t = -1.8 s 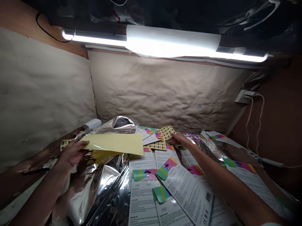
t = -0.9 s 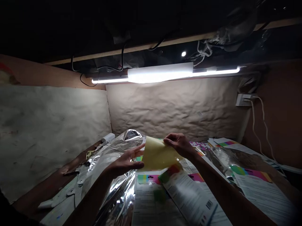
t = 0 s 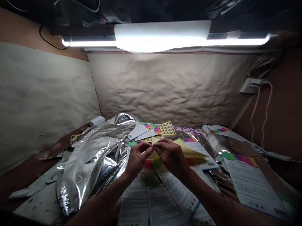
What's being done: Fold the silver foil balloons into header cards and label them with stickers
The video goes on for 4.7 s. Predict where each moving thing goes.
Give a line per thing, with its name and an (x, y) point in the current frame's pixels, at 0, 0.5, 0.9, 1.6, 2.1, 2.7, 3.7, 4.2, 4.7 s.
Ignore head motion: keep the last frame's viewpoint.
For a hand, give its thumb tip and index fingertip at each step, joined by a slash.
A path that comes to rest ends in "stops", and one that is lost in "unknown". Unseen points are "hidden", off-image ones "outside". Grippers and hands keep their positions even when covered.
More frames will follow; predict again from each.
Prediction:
yellow sticker backing sheet: (182, 153) (179, 150) (177, 151) (165, 146) (154, 136) stops
left hand: (155, 147)/(153, 147) (153, 147)/(152, 148) (153, 147)/(153, 146) (156, 151)/(156, 148) (143, 139)/(139, 138) (143, 140)/(140, 137) (143, 139)/(141, 138) (143, 139)/(141, 138) (140, 138)/(137, 136)
right hand: (155, 147)/(152, 146) (154, 149)/(149, 147) (155, 149)/(151, 146) (157, 148)/(154, 149) (198, 131)/(198, 132) (194, 138)/(193, 139) (190, 141)/(190, 142) (188, 143)/(188, 144) (188, 147)/(187, 147)

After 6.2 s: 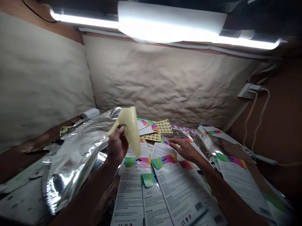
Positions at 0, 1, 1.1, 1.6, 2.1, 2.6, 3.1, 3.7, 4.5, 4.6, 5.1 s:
yellow sticker backing sheet: (129, 127) (74, 95) (73, 104) (90, 125) (90, 124) (87, 124) (101, 111) (105, 119) (112, 121) (116, 122) (128, 128)
white packet with colorful header: (145, 126) (145, 126) (145, 126) (145, 126) (134, 124) (177, 179) stops
white packet with colorful header: (149, 130) (149, 130) (149, 130) (149, 130) (139, 128) (179, 167) (215, 142) (138, 176) stops
white packet with colorful header: hidden hidden hidden hidden (140, 127) (140, 127) (140, 127) (142, 126) (238, 160) (248, 180) (202, 179)
left hand: (125, 126)/(125, 125) (52, 94)/(56, 90) (51, 104)/(57, 100) (76, 127)/(71, 129) (78, 133)/(70, 132) (78, 130)/(69, 128) (95, 113)/(91, 107) (101, 122)/(97, 118) (110, 126)/(108, 121) (113, 127)/(111, 123) (122, 131)/(121, 127)
right hand: (168, 143)/(166, 142) (187, 130)/(185, 123) (187, 130)/(185, 123) unknown

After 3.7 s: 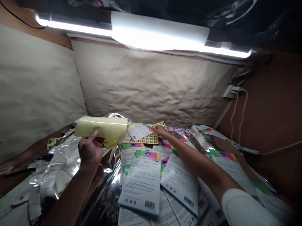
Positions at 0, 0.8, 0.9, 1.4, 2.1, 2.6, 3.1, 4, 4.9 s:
yellow sticker backing sheet: (103, 127) (110, 129) (115, 129) (128, 135) (138, 137) (134, 138) (134, 138) (131, 136) (125, 136)
white packet with colorful header: (141, 131) (234, 157) (244, 174) (211, 174) stops
left hand: (99, 131)/(95, 127) (109, 134)/(106, 130) (112, 135)/(110, 131) (122, 139)/(120, 135) (126, 142)/(126, 140) (134, 146)/(134, 145) (136, 147)/(137, 148) (126, 139)/(124, 139) (118, 138)/(113, 132)
right hand: (152, 128)/(153, 130) (229, 140)/(223, 135) (232, 155)/(223, 147) (176, 145)/(174, 147) (147, 139)/(147, 140) (138, 146)/(134, 145) (137, 148)/(133, 148) (152, 150)/(150, 151) (157, 142)/(156, 143)

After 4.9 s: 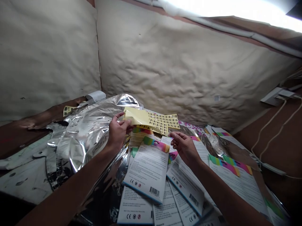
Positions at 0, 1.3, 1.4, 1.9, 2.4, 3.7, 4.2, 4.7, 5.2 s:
yellow sticker backing sheet: (139, 119) (147, 126) (148, 126) (141, 120) (141, 120) (145, 124) stops
left hand: (132, 120)/(126, 112) (150, 138)/(150, 140) (148, 135)/(147, 136) (143, 126)/(142, 128) (144, 127)/(143, 129) (153, 138)/(149, 141) (144, 132)/(136, 128) (150, 137)/(148, 137) (147, 140)/(147, 141)
right hand: (173, 134)/(170, 135) (164, 128)/(162, 130) (173, 124)/(172, 125) (158, 144)/(156, 144) (155, 146)/(155, 147) (154, 136)/(154, 139) (156, 131)/(157, 134) (157, 132)/(154, 133) (151, 137)/(149, 139)

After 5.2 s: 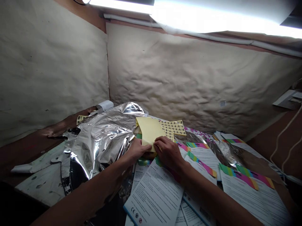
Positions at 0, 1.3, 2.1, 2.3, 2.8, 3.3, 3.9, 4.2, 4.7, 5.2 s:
yellow sticker backing sheet: (151, 132) (153, 135) (154, 137) stops
left hand: (153, 147)/(153, 148) (150, 143)/(138, 123) (205, 186)/(201, 169) (205, 187)/(201, 168) (205, 186)/(205, 168) (204, 187)/(207, 173) (204, 189)/(206, 175) stops
right hand: (156, 143)/(155, 146) (216, 162)/(213, 164) (214, 171)/(209, 170) (212, 171)/(207, 170) (208, 173)/(203, 172) (209, 174)/(205, 175) (209, 175)/(207, 177) (210, 176)/(207, 177) (209, 178)/(207, 181) (207, 176)/(206, 176)

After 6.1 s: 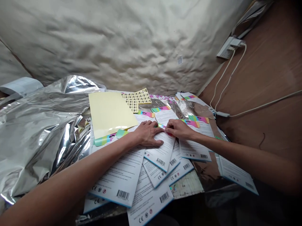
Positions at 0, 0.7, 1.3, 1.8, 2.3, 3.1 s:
left hand: (163, 144)/(165, 132) (163, 144)/(165, 129) (163, 145)/(165, 137) (112, 112)/(100, 103) (101, 118)/(86, 104) (119, 123)/(118, 118)
right hand: (166, 130)/(167, 132) (172, 137)/(164, 135) (173, 136)/(162, 131) (162, 116)/(157, 114) (126, 121)/(125, 112) (126, 110)/(135, 95)

